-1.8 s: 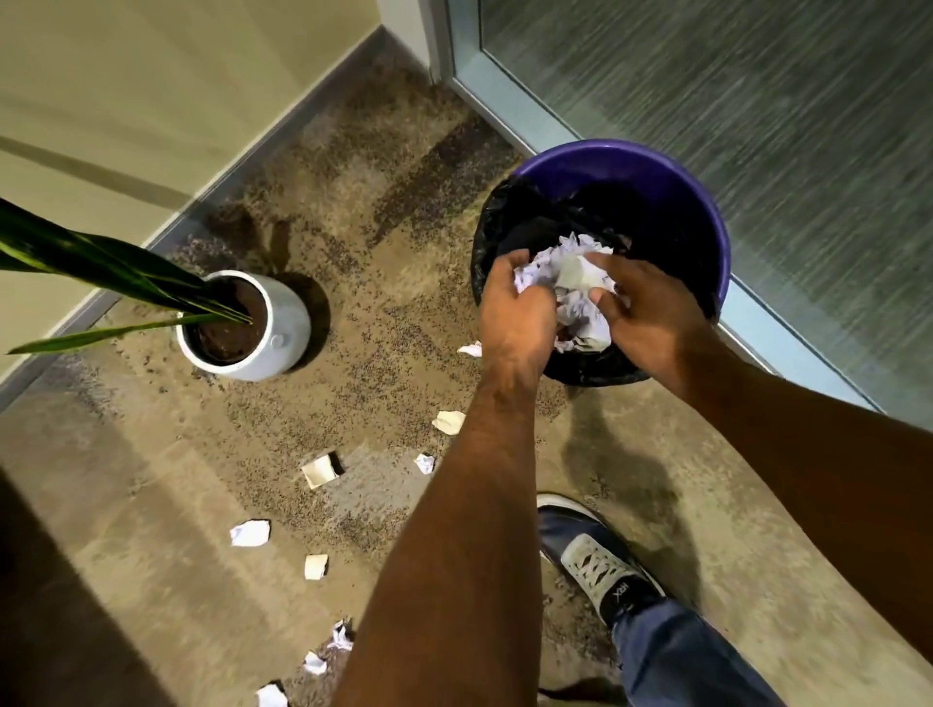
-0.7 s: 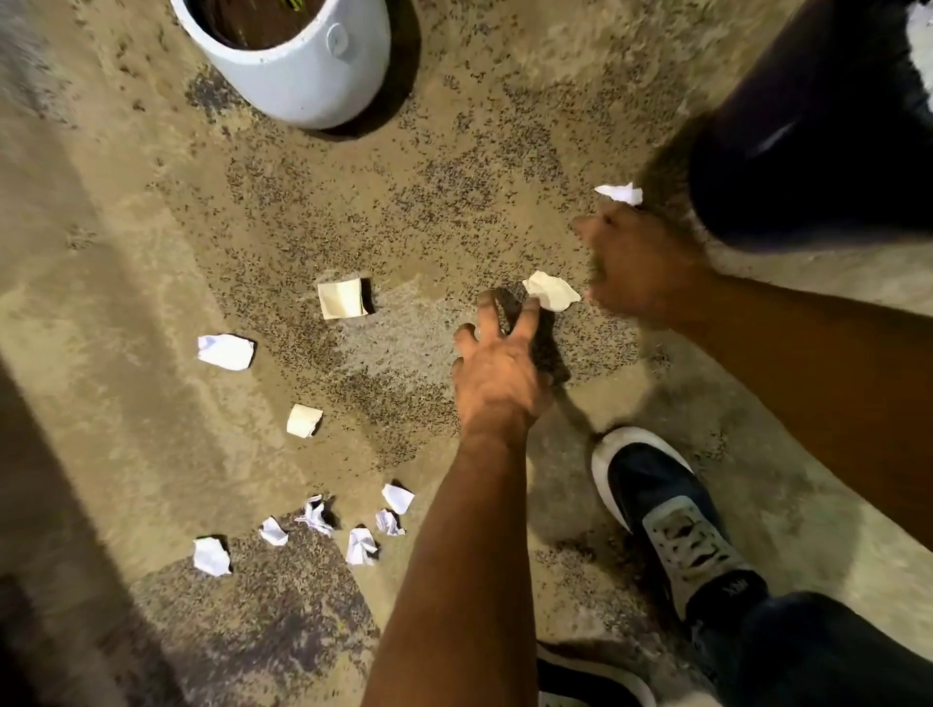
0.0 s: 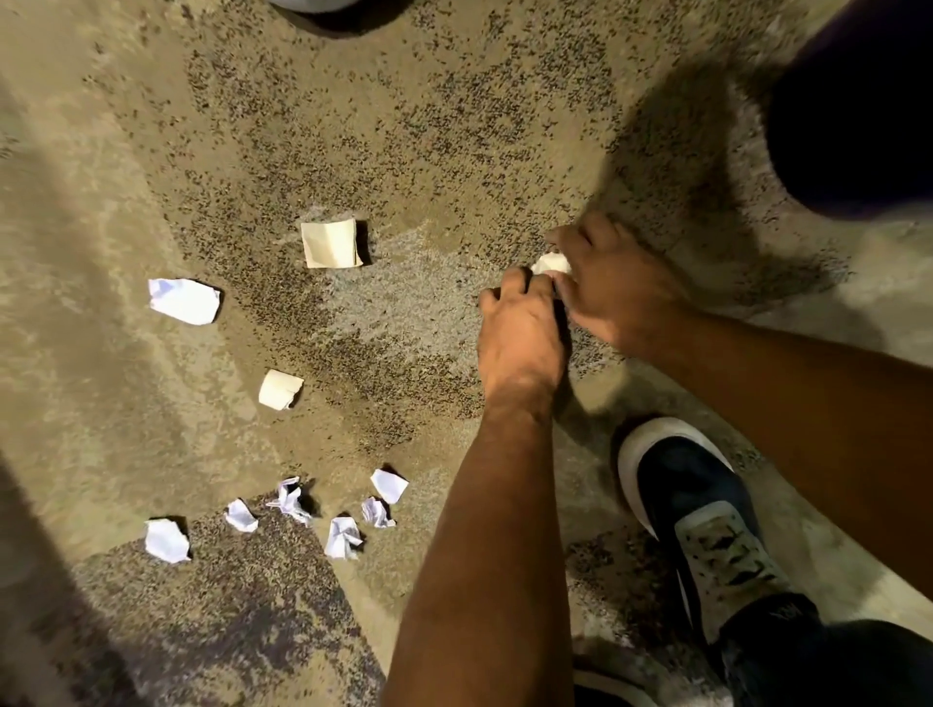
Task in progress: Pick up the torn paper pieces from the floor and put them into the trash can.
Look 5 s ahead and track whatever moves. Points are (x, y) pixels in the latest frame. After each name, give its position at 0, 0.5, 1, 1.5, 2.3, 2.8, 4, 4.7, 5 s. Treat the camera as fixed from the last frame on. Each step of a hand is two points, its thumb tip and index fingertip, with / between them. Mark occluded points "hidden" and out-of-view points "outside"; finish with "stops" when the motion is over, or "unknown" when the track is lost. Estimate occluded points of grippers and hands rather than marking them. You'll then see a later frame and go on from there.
torn cream paper scrap: (551, 264) (471, 378) (401, 478) (381, 527) (365, 501) hidden hidden hidden hidden
flat white paper scrap: (388, 485) (388, 485) (388, 485) (382, 503) hidden hidden hidden hidden hidden
left hand: (538, 314)/(544, 284) (438, 404)/(418, 404) (368, 496)/(325, 492) (368, 532)/(367, 508) (336, 475)/(332, 486) unknown
right hand: (557, 270)/(558, 227) (527, 370)/(510, 347) (426, 466)/(381, 455) (396, 508)/(366, 493) (386, 488)/(373, 475) outside unknown

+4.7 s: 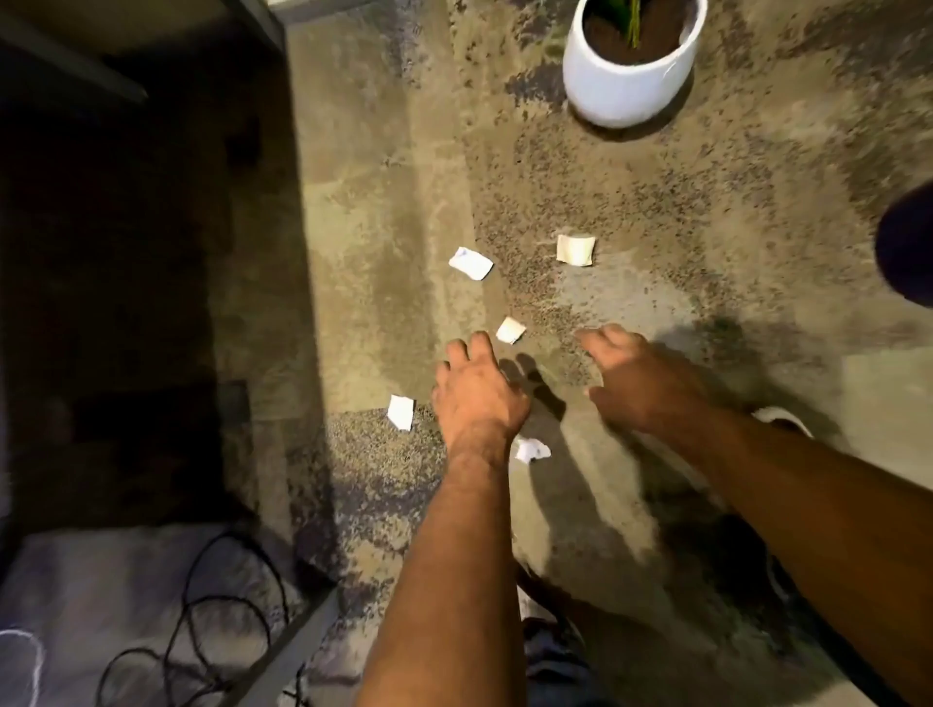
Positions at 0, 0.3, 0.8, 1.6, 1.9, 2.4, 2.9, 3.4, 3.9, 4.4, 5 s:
crumpled white paper scrap: (531, 449) (531, 449) (531, 449) (524, 449) (549, 414) (666, 332) outside hidden hidden hidden hidden
twisted white paper scrap: (492, 408) (492, 408) (492, 408) hidden hidden (663, 308) outside hidden hidden hidden hidden
small white paper scrap: (452, 412) (452, 412) (452, 412) (473, 405) (496, 388) hidden hidden hidden hidden hidden hidden
left hand: (517, 378)/(479, 340) (437, 450)/(403, 400) (464, 431)/(416, 386) (463, 425)/(466, 408) (486, 417)/(490, 391) (611, 305)/(640, 264) outside outside outside (574, 300)/(558, 274) (457, 312)/(467, 260)
right hand: (592, 391)/(572, 343) (520, 462)/(480, 410) (508, 478)/(470, 411) (533, 438)/(514, 434) (551, 402)/(538, 395) (689, 325)/(674, 315) outside outside outside (657, 264)/(646, 267) (515, 334)/(477, 313)

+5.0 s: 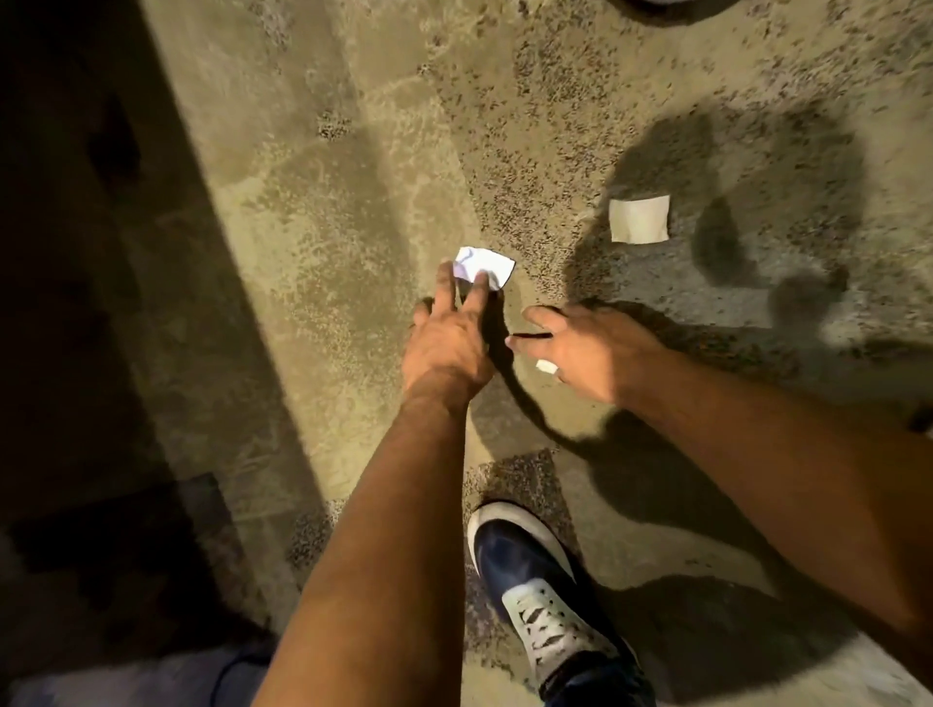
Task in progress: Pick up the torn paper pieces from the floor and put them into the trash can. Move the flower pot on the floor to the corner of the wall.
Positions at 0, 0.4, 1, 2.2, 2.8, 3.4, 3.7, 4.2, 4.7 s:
large white paper piece: (484, 267) (509, 286) (570, 283) hidden hidden hidden hidden hidden hidden
large folded cream paper: (639, 220) (639, 220) (620, 231) outside hidden hidden hidden hidden hidden
left hand: (478, 343)/(478, 263) (474, 310)/(491, 259) (554, 312)/(555, 281) unknown
right hand: (569, 360)/(506, 337) (572, 368)/(536, 348) (637, 255)/(631, 217) unknown

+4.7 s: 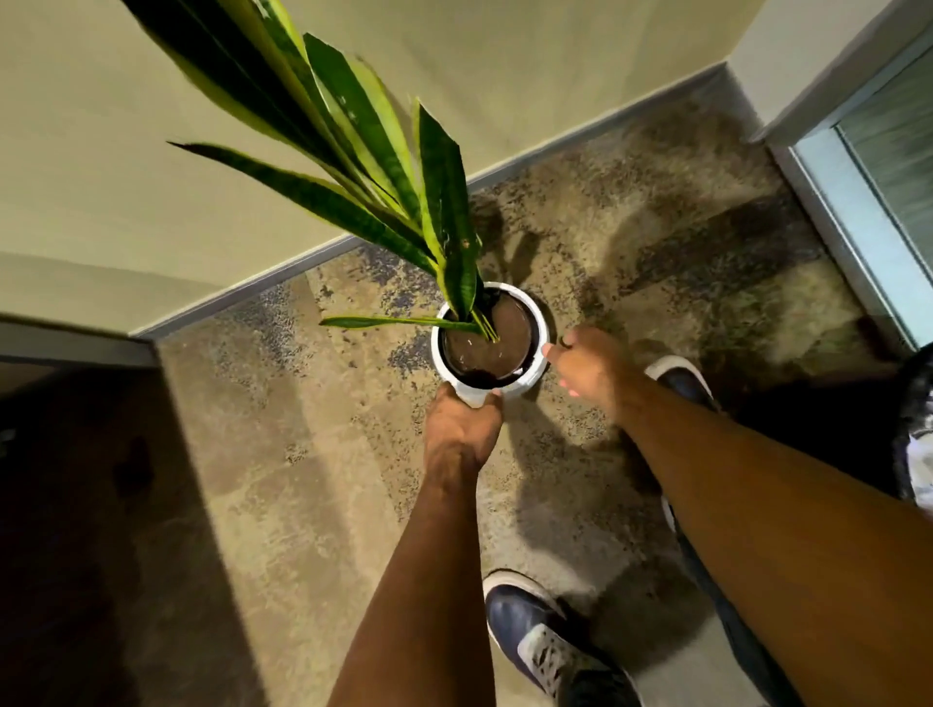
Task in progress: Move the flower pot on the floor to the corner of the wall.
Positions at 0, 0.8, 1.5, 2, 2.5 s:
snake plant in white pot: (490, 343) (491, 334) (656, 179) (694, 128) (717, 105)
left hand: (496, 388)/(460, 383) (487, 360)/(477, 364) (668, 192)/(648, 177) (687, 166)/(677, 132) (695, 145)/(693, 112)
right hand: (543, 343)/(559, 346) (540, 326)/(550, 334) (707, 189)/(703, 202) (720, 148)/(717, 151) unknown

